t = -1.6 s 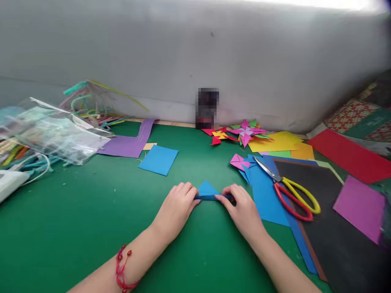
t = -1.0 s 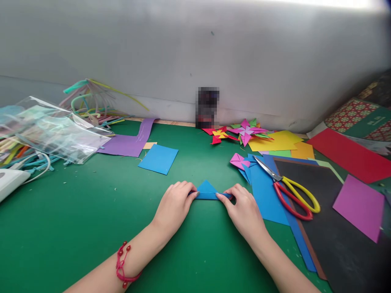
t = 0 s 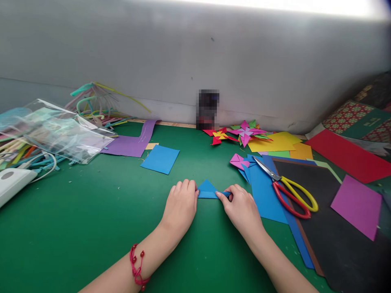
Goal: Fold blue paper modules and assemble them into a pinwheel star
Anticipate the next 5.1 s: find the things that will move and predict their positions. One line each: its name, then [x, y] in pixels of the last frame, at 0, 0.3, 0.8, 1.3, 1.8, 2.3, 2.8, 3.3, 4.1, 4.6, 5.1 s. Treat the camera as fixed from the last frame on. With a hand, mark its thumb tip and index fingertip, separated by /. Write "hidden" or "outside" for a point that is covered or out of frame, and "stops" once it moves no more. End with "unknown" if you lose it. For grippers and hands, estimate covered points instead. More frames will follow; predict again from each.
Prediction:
left hand: [198, 190]/[195, 194] [197, 190]/[194, 190] [220, 223]/[211, 195] [220, 223]/[210, 195] [216, 218]/[210, 194] [217, 221]/[207, 194] [213, 218]/[205, 195] [205, 216]/[202, 195] [198, 222]/[202, 201] [198, 217]/[204, 199] [201, 214]/[204, 196]
right hand: [220, 192]/[225, 198] [219, 191]/[225, 198] [219, 191]/[225, 197] [220, 193]/[226, 196] [209, 210]/[214, 188] [211, 213]/[211, 189] unknown

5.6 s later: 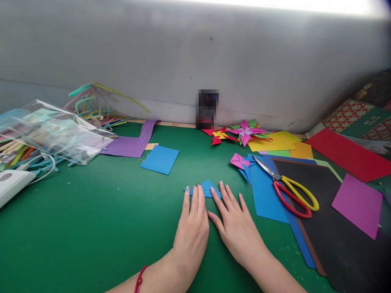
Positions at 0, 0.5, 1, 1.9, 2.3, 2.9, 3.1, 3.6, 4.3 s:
scissors with red and yellow handles: [286, 186] [286, 186] [286, 186] [286, 186] [286, 186] [286, 186] [286, 186] [286, 186] [276, 179]
left hand: [206, 217]/[206, 198] [193, 197]/[197, 186] [196, 221]/[200, 198] [189, 223]/[195, 200] [191, 219]/[202, 195] [192, 219]/[203, 195] [192, 219]/[203, 196] [189, 216]/[202, 196] [185, 214]/[203, 196]

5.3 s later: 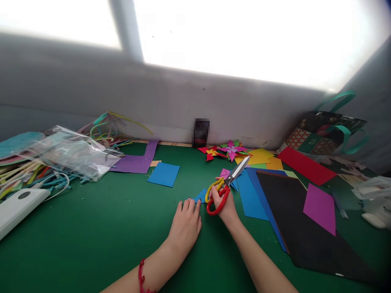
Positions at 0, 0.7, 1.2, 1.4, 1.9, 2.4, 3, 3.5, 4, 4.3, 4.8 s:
folded blue paper triangle: [202, 196] [203, 197] [204, 197] [203, 194] [204, 208] [204, 208] [207, 207] [203, 207] [206, 207] stops
scissors with red and yellow handles: [225, 186] [228, 190] [248, 190] [252, 193] [255, 194] [230, 189] [243, 188] [223, 191] [265, 188] [265, 190] [258, 192]
left hand: [199, 215]/[201, 200] [200, 215]/[201, 200] [199, 216]/[201, 200] [200, 211]/[203, 201] [196, 207]/[201, 200] [201, 218]/[200, 204] [200, 219]/[201, 205] [199, 221]/[200, 204] [198, 222]/[200, 205] [199, 220]/[200, 204] [198, 203]/[199, 206]
right hand: [214, 185]/[215, 180] [216, 190]/[216, 183] [235, 189]/[237, 183] [237, 190]/[240, 185] [242, 192]/[244, 186] [216, 187]/[217, 181] [229, 187]/[230, 182] [212, 191]/[212, 185] [253, 188]/[254, 181] [270, 193]/[273, 187] [258, 196]/[257, 187]

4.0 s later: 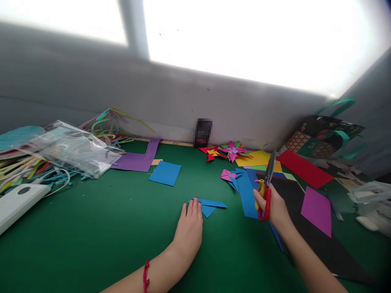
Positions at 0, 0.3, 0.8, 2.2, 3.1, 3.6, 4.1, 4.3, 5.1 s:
folded blue paper triangle: [207, 207] [207, 207] [208, 207] [215, 190] [215, 196] [216, 198] [209, 194] [208, 193] [212, 191]
scissors with red and yellow handles: [266, 189] [265, 191] [258, 193] [262, 198] stops
left hand: [198, 221]/[201, 204] [200, 219]/[201, 204] [200, 203]/[200, 205] [217, 199]/[213, 192] [215, 200]/[216, 197] [218, 199]/[216, 201] [210, 191]/[209, 201] [209, 190]/[209, 201] [212, 194]/[213, 203]
right hand: [253, 189]/[255, 182] [269, 194]/[272, 188] [258, 197]/[257, 188] [218, 195]/[219, 201] [223, 191]/[220, 196] [220, 194]/[220, 200] [229, 189]/[215, 193] [215, 201]/[214, 197] [219, 194]/[219, 196]

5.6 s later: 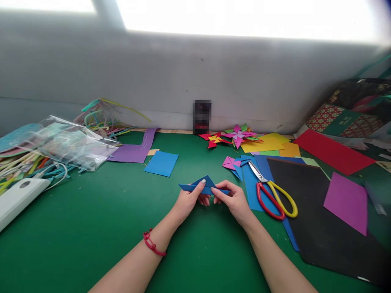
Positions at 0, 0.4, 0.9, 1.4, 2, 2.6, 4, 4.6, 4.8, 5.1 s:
left hand: [204, 182]/[210, 198] [208, 185]/[211, 198] [209, 186]/[210, 199] [209, 188]/[214, 201] [212, 192]/[216, 208] [206, 186]/[214, 205] [210, 189]/[212, 205] [201, 181]/[214, 202] [199, 179]/[213, 199] [205, 183]/[214, 197]
right hand: [214, 189]/[215, 191] [214, 189]/[215, 191] [217, 186]/[216, 196] [217, 187]/[220, 206] [217, 186]/[216, 204] [213, 192]/[216, 205] [216, 188]/[215, 195] [214, 188]/[216, 201] [215, 186]/[216, 199] [218, 184]/[217, 197]

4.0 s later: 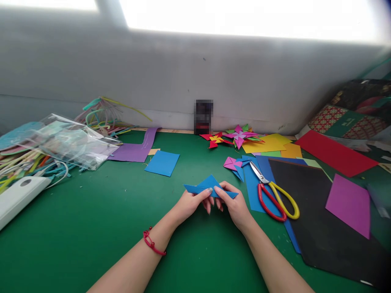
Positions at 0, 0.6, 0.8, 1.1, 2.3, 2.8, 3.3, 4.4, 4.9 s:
folded blue paper triangle: [211, 187] [211, 185] [209, 184] [212, 182] [216, 178] [214, 180] [213, 180] [214, 179] [211, 182]
left hand: [212, 190]/[213, 206] [203, 181]/[216, 203] [201, 180]/[214, 200] [207, 183]/[216, 198] [192, 173]/[205, 174] [193, 173]/[205, 179] [191, 173]/[199, 168] [184, 170]/[200, 168] [187, 171]/[201, 170]
right hand: [217, 188]/[217, 195] [216, 189]/[217, 202] [217, 187]/[217, 200] [219, 184]/[218, 198] [223, 182]/[220, 193] [219, 184]/[217, 194] [219, 185]/[217, 195] [220, 184]/[217, 194] [217, 185]/[215, 196]

